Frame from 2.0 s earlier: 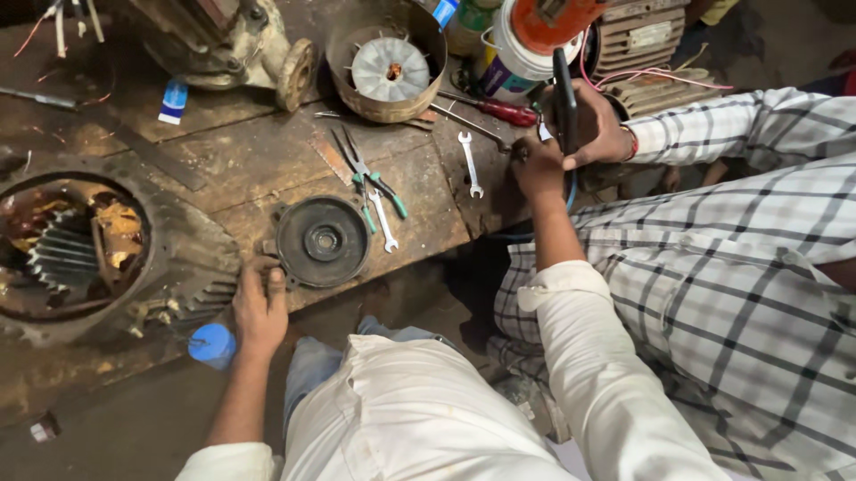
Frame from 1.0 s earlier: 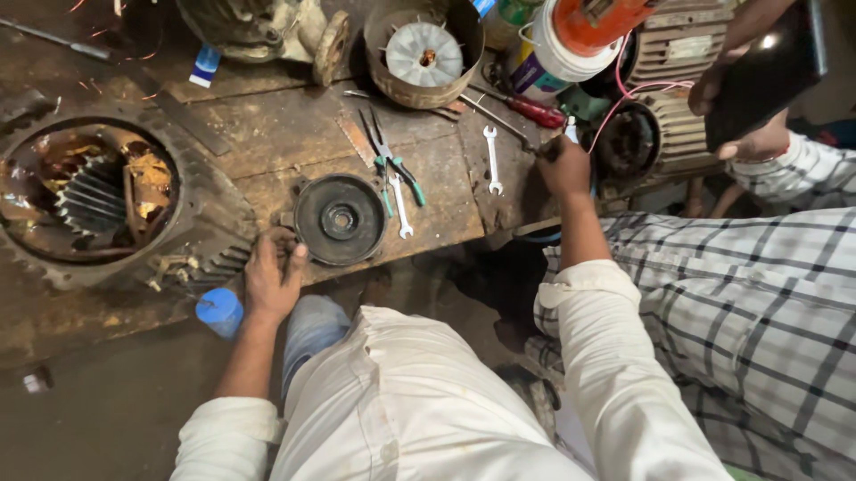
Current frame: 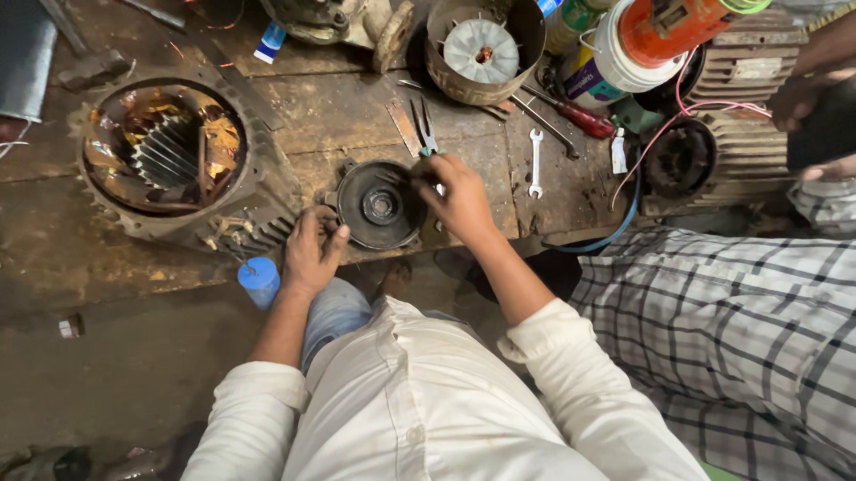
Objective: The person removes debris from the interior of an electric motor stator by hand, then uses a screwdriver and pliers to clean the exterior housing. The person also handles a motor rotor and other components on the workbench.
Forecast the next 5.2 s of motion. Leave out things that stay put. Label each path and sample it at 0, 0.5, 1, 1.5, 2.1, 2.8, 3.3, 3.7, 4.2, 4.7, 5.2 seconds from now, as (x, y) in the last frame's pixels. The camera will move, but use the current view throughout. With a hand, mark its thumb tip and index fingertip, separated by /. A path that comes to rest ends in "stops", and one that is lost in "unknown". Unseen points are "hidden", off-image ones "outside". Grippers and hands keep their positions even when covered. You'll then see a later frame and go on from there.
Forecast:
small rusty bolt: hidden hidden hidden hidden (578, 196) (536, 230) (495, 209) (399, 213) stops
right hand: (419, 187)/(420, 169) (509, 223)/(516, 204) (527, 199)/(515, 177) (525, 203)/(518, 185) (587, 198)/(582, 184) (528, 232)/(534, 219) (495, 210)/(498, 212) (413, 233)/(392, 205) (459, 259)/(464, 243) (454, 255)/(455, 240) (456, 254)/(457, 238)

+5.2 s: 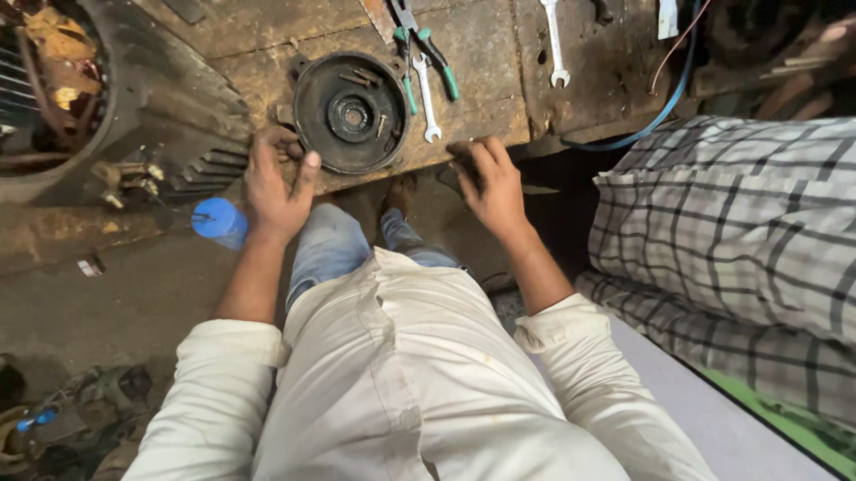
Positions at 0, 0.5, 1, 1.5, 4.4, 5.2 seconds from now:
left hand: (318, 155)/(291, 136) (332, 145)/(306, 124) (353, 129)/(307, 94) (351, 128)/(306, 90) (276, 191)/(246, 153) (354, 172)/(334, 126)
right hand: (456, 166)/(455, 147) (458, 233)/(465, 225) (403, 366)/(413, 360) (396, 349)/(402, 346) (364, 212)/(378, 214) (438, 204)/(446, 198)

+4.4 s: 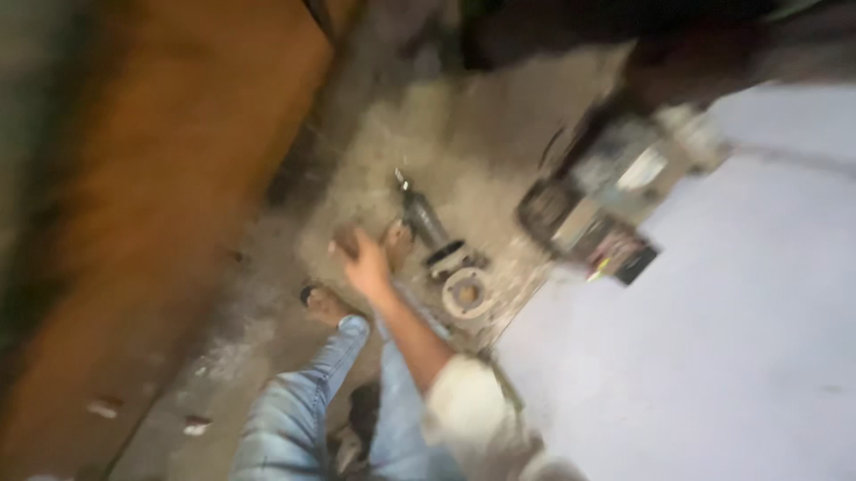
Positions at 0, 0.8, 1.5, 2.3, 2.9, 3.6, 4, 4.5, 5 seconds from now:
left hand: (64, 421)/outside (108, 308)/outside (108, 316)/(16, 292) outside (64, 339)/outside (45, 363)/outside (51, 357)/outside (44, 354)/outside (37, 355)/outside
right hand: (319, 233)/(341, 217) (262, 265)/(277, 226) unknown

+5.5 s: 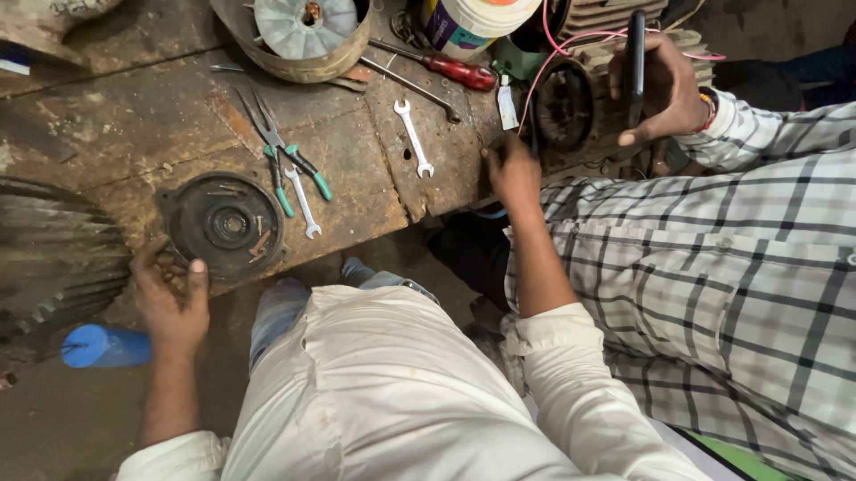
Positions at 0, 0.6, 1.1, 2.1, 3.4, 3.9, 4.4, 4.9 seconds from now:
round black motor end cover: (225, 223) (225, 223) (225, 223) (239, 221) (401, 172) (386, 150) (380, 147) (380, 147)
round metal fan cover with grey fan inside: (294, 29) (294, 29) (294, 29) (382, 143) (375, 151) stops
left hand: (202, 264)/(165, 242) (218, 252)/(178, 228) (213, 253)/(183, 228) (213, 225)/(163, 225) (374, 142)/(354, 101) (364, 107)/(366, 82) (254, 106)/(227, 58) (177, 332)/(140, 298)
right hand: (482, 145)/(497, 140) (278, 187)/(272, 188) (299, 170)/(292, 141) (422, 212)/(416, 184) (444, 201)/(440, 191) (420, 194)/(431, 200) (461, 214)/(479, 174) (392, 221)/(389, 192)

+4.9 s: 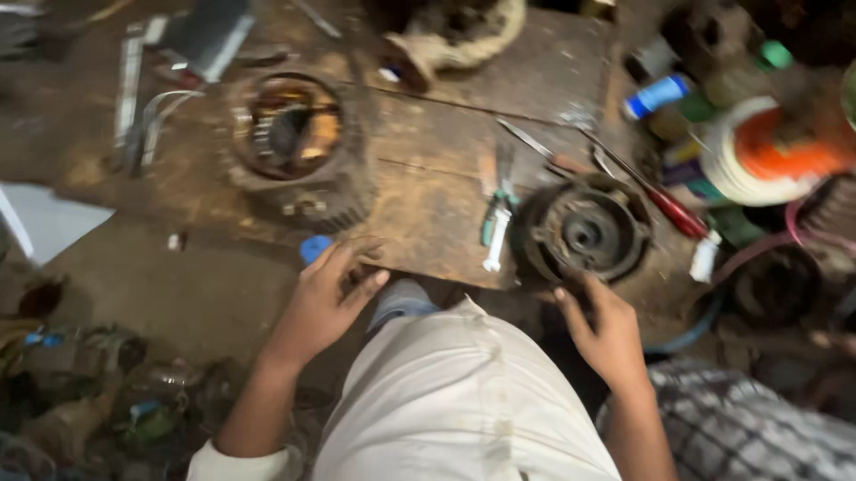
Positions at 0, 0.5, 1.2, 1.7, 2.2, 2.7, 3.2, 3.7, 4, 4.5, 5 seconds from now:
finned motor stator with copper windings: (294, 138) (294, 138) (294, 138) (321, 150) (313, 155) (317, 156) (316, 155) (322, 156) (307, 151) stops
blue cylindrical capacitor: (316, 250) (316, 250) (316, 250) (316, 250) (356, 261) (436, 199) (417, 226) (430, 226) stops
left hand: (381, 275)/(373, 239) (257, 205)/(245, 186) (257, 150)/(260, 123) (276, 222)/(301, 164) (362, 227)/(321, 194) (304, 237)/(283, 145) (302, 234)/(275, 139) (303, 190)/(306, 148) (278, 164)/(292, 148) (297, 151)/(324, 131) (264, 100)/(285, 74)
right hand: (560, 292)/(568, 269) (512, 296)/(518, 284) (523, 284)/(534, 290) (527, 286)/(538, 293) (524, 283)/(537, 290) (524, 283)/(538, 289) (527, 286)/(543, 292) (523, 287)/(538, 296) (524, 287)/(536, 294) (524, 289)/(536, 297) (522, 294)/(536, 301)

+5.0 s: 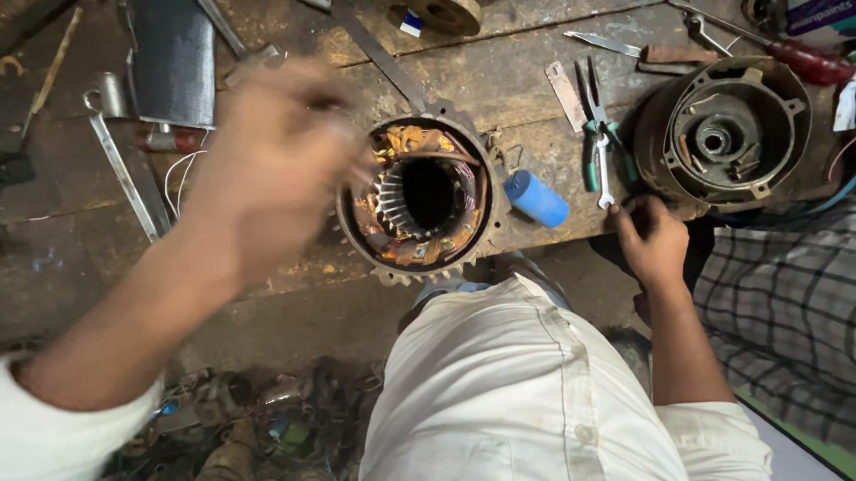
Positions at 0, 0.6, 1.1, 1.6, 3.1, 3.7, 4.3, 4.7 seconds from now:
small yellow insulation scrap: hidden (350, 157) (381, 139) (363, 100) hidden hidden hidden hidden
left hand: (345, 155)/(354, 110) (340, 175)/(330, 132) (375, 157)/(368, 108) (367, 122)/(346, 85) (361, 148)/(344, 122) (386, 157)/(377, 138) (342, 167)/(336, 139) (364, 158)/(367, 128)
right hand: (616, 209)/(631, 209) (611, 200)/(627, 200) (605, 199)/(622, 197) (604, 198)/(619, 198) (604, 195)/(618, 195) (602, 196)/(617, 195) (589, 195)/(618, 178) (581, 194)/(603, 181)

